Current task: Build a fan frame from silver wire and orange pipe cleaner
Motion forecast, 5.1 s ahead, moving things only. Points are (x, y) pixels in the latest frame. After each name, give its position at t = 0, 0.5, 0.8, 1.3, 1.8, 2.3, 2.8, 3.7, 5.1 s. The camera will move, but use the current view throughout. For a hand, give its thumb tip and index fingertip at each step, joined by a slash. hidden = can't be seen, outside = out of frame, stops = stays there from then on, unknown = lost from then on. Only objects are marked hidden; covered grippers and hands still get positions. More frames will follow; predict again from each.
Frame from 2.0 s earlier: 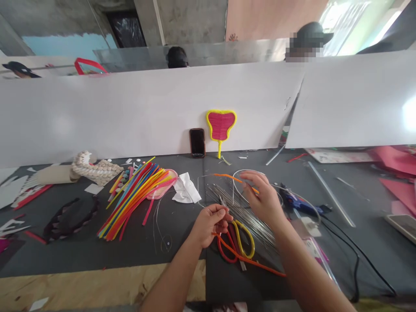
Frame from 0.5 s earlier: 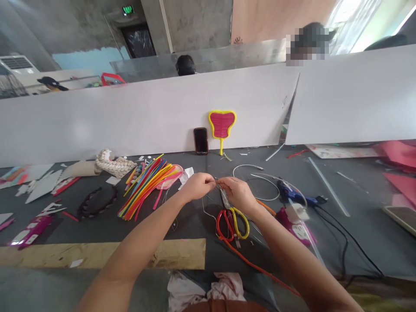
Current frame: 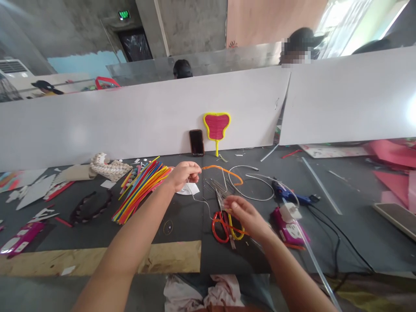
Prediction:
silver wire frame with orange pipe cleaners: (209, 191) (210, 188) (210, 191) (201, 193) (204, 211) (208, 213) (216, 198) (216, 190) (162, 192)
left hand: (202, 171)/(199, 172) (207, 165)/(205, 167) (208, 170)/(206, 171) (195, 174)/(192, 174) (204, 190)/(202, 190) (209, 191)/(207, 192) (203, 186)/(208, 187) (207, 217)/(209, 214) (160, 217)/(164, 208)
right hand: (234, 202)/(229, 199) (212, 214)/(209, 217) (210, 217)/(209, 222) (226, 249)/(222, 253) (229, 192)/(224, 185) (213, 189)/(209, 192) (223, 177)/(220, 179) (226, 171)/(223, 172) (244, 196)/(246, 198)

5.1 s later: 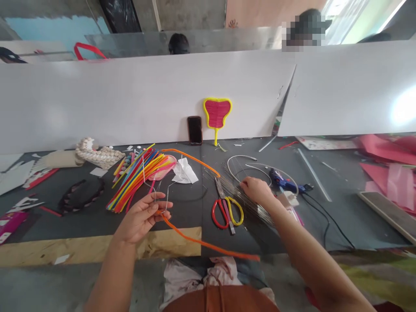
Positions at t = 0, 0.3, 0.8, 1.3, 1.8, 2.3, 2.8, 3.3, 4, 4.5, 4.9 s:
silver wire frame with orange pipe cleaners: (161, 180) (163, 190) (169, 192) (168, 183) (175, 185) (182, 191) (179, 190) (183, 188) (188, 194) (189, 200) (189, 200)
straight silver wire strands: hidden hidden hidden hidden hidden (242, 197) (249, 196) (267, 200) (250, 186) (207, 181) (197, 173)
left hand: (160, 206)/(163, 196) (161, 215)/(164, 207) (165, 218)/(168, 209) (167, 211)/(169, 201) (174, 208)/(176, 199) (179, 216)/(182, 207) (176, 214)/(179, 206) (184, 211)/(185, 203) (193, 213)/(193, 210) (199, 181)/(206, 175) (199, 174)/(204, 168)
right hand: (242, 184)/(243, 186) (243, 184)/(244, 186) (246, 184)/(246, 185) (252, 199)/(251, 200) (251, 198)/(251, 201) (251, 196)/(250, 199) (257, 197)/(255, 200) (273, 196)/(273, 197) (256, 187)/(254, 186) (207, 212)/(205, 213) (208, 200)/(209, 205)

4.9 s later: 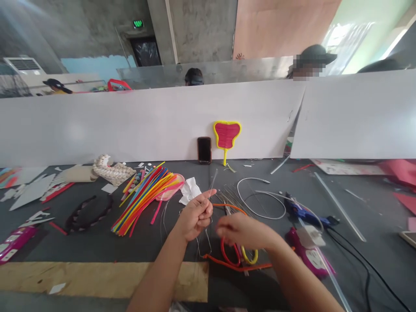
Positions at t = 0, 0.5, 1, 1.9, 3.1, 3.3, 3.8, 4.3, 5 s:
straight silver wire strands: (208, 198) (220, 204) (222, 204) (219, 186) (228, 196) (245, 192) (249, 194) (248, 198) (247, 202)
left hand: (210, 199)/(216, 192) (222, 207)/(228, 203) (222, 207)/(227, 204) (222, 183)/(220, 184) (237, 190)/(236, 186) (251, 194)/(251, 189) (253, 192)/(253, 195) (248, 189)/(248, 192) (250, 187)/(253, 182)
right hand: (219, 230)/(221, 235) (224, 184)/(222, 187) (226, 184)/(225, 183) (261, 205)/(259, 209) (264, 198)/(260, 195) (256, 201)/(252, 200) (258, 202)/(254, 203) (269, 194)/(266, 193) (259, 207)/(257, 205)

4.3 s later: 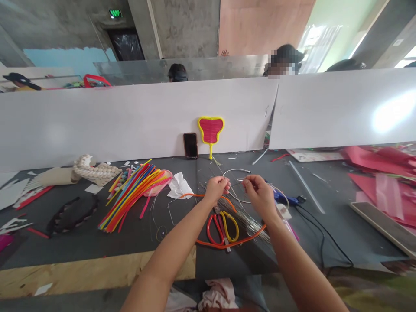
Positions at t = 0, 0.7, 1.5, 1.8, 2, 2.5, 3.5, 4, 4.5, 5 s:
silver wire frame with orange pipe cleaners: (186, 217) (186, 217) (186, 217) (186, 217) (186, 217) (186, 217) (186, 217) (186, 217) (192, 216) (195, 209)
straight silver wire strands: (229, 187) (227, 190) (196, 200) (192, 202) (184, 206) (204, 218) (224, 209) (209, 219) (205, 214) (203, 210)
left hand: (229, 179)/(229, 182) (229, 176)/(232, 172) (179, 177)/(179, 177) (180, 179)/(181, 180) (177, 183)/(178, 183) (208, 213)/(209, 218) (216, 240)/(219, 245) (176, 201)/(177, 199) (182, 196)/(182, 197) (191, 188)/(193, 187)
right hand: (245, 181)/(243, 182) (238, 194)/(237, 193) (210, 211)/(210, 218) (206, 217)/(208, 225) (215, 212)/(208, 207) (205, 198)/(203, 200) (229, 186)/(232, 187) (203, 201)/(207, 204) (200, 195)/(203, 200) (200, 201)/(203, 205)

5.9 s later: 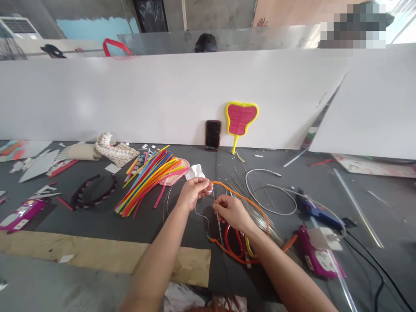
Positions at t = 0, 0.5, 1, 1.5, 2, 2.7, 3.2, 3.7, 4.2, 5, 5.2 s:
silver wire frame with orange pipe cleaners: (211, 208) (208, 209) (208, 206) (210, 207) (212, 208) (212, 207) (227, 220) (231, 221) (236, 215) (219, 181) (219, 180)
straight silver wire strands: (218, 218) (216, 220) (216, 216) (217, 217) (219, 219) (222, 217) (236, 211) (238, 210) (244, 204) (289, 176) (231, 206)
left hand: (210, 181)/(209, 182) (207, 182)/(206, 181) (206, 181)/(205, 179) (205, 182)/(207, 177) (207, 183)/(209, 178) (205, 180)/(207, 184) (224, 191)/(222, 196) (225, 195)/(223, 199) (224, 191)/(226, 186) (217, 197)/(220, 194) (218, 196)/(222, 194)
right hand: (214, 205)/(215, 209) (211, 206)/(214, 210) (211, 203)/(214, 207) (211, 204)/(214, 208) (215, 205)/(216, 209) (221, 206)/(222, 210) (235, 193)/(232, 196) (236, 195)/(234, 198) (242, 187)/(242, 192) (288, 163)/(288, 168) (234, 182)/(235, 188)

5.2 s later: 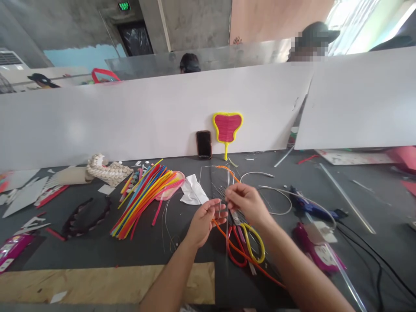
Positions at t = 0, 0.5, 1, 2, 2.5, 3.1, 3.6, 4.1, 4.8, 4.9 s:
silver wire frame with orange pipe cleaners: (214, 188) (219, 188) (215, 189) (218, 194) (218, 193) (218, 193) (219, 193) (225, 189) (231, 194) (233, 194)
straight silver wire strands: (228, 212) (221, 204) (217, 206) (219, 205) (219, 204) (221, 205) (221, 205) (224, 201) (229, 204) (231, 205)
left hand: (216, 204)/(220, 201) (223, 210)/(224, 200) (220, 208)/(222, 205) (222, 211)/(223, 207) (222, 213)/(224, 208) (223, 215)/(224, 208) (223, 214)/(224, 207) (230, 219)/(225, 204) (230, 220)/(232, 223) (231, 222)/(233, 225)
right hand: (229, 189)/(231, 194) (220, 190)/(222, 196) (220, 189)/(221, 196) (222, 168)/(219, 168) (222, 171)/(219, 169) (226, 175)/(219, 168) (221, 173)/(219, 170) (226, 170)/(226, 166) (232, 173)/(231, 169) (232, 174)/(232, 171)

